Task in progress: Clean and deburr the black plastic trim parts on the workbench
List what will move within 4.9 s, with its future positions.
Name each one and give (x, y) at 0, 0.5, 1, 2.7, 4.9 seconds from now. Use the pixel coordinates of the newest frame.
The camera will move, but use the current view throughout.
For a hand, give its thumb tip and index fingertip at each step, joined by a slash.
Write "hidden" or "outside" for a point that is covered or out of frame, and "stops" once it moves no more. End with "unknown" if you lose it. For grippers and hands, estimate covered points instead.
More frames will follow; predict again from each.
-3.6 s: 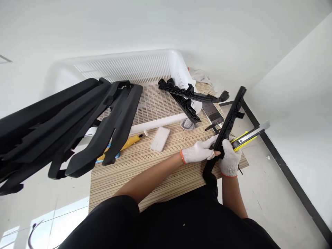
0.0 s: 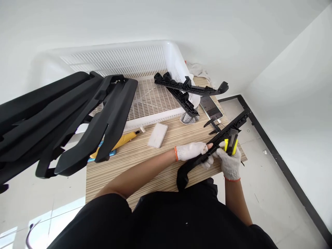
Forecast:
long black plastic trim part: (214, 144) (207, 138) (207, 138) (208, 149) (199, 151)
yellow and black utility knife: (232, 143) (225, 150) (224, 147) (233, 135) (224, 155)
left hand: (218, 148)/(212, 159) (199, 139)/(207, 153) (204, 143)/(208, 144) (219, 114)/(216, 106) unknown
right hand: (217, 149)/(222, 146) (220, 158)/(223, 154) (219, 152)/(222, 151) (214, 138)/(218, 141) (207, 150)/(211, 152)

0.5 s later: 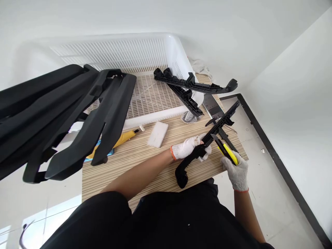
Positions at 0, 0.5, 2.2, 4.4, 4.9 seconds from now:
long black plastic trim part: (209, 138) (209, 137) (209, 148) (200, 150) (203, 145)
yellow and black utility knife: (226, 149) (225, 146) (235, 135) (226, 155) (225, 147)
left hand: (202, 139)/(208, 153) (207, 143)/(210, 143) (221, 113)/(219, 105) unknown
right hand: (221, 157)/(224, 153) (220, 152)/(223, 150) (216, 138)/(220, 140) (208, 149)/(212, 151) (209, 147)/(211, 149)

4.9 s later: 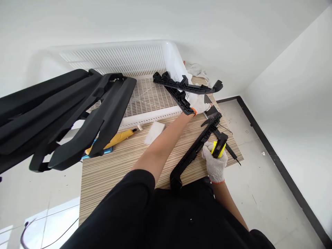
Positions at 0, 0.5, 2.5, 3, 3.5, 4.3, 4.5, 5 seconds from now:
long black plastic trim part: (198, 145) (196, 147) (209, 146) (211, 142) (195, 128) (186, 124) stops
yellow and black utility knife: (219, 146) (226, 142) (227, 139) (231, 138) (213, 140) (200, 148) stops
right hand: (203, 146)/(206, 148) (212, 146)/(214, 147) (213, 144)/(218, 145) (215, 143)/(220, 144) (204, 144)/(210, 142) (200, 153)/(201, 149) (200, 152)/(201, 150) (198, 153)/(198, 150)

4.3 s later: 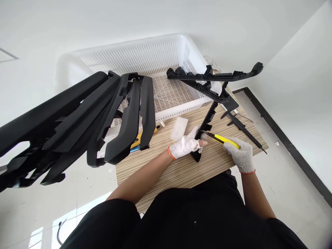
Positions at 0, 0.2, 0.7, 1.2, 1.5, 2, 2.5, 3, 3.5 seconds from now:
yellow and black utility knife: (222, 140) (222, 140) (220, 140) (219, 139) (220, 138) (220, 137) (221, 138) (220, 136) (229, 135)
left hand: (210, 142)/(207, 130) (207, 146)/(207, 129) (209, 150)/(208, 132) (209, 150)/(208, 134) (206, 150)/(208, 131) (207, 147)/(207, 131) (206, 145)/(207, 131) (205, 133)/(205, 130) (204, 128)/(203, 134)
right hand: (224, 144)/(223, 141) (224, 144)/(222, 141) (222, 144)/(220, 141) (221, 143)/(219, 141) (222, 142)/(220, 140) (222, 142)/(221, 138) (222, 142)/(220, 139) (222, 141)/(221, 139) (233, 140)/(230, 137)

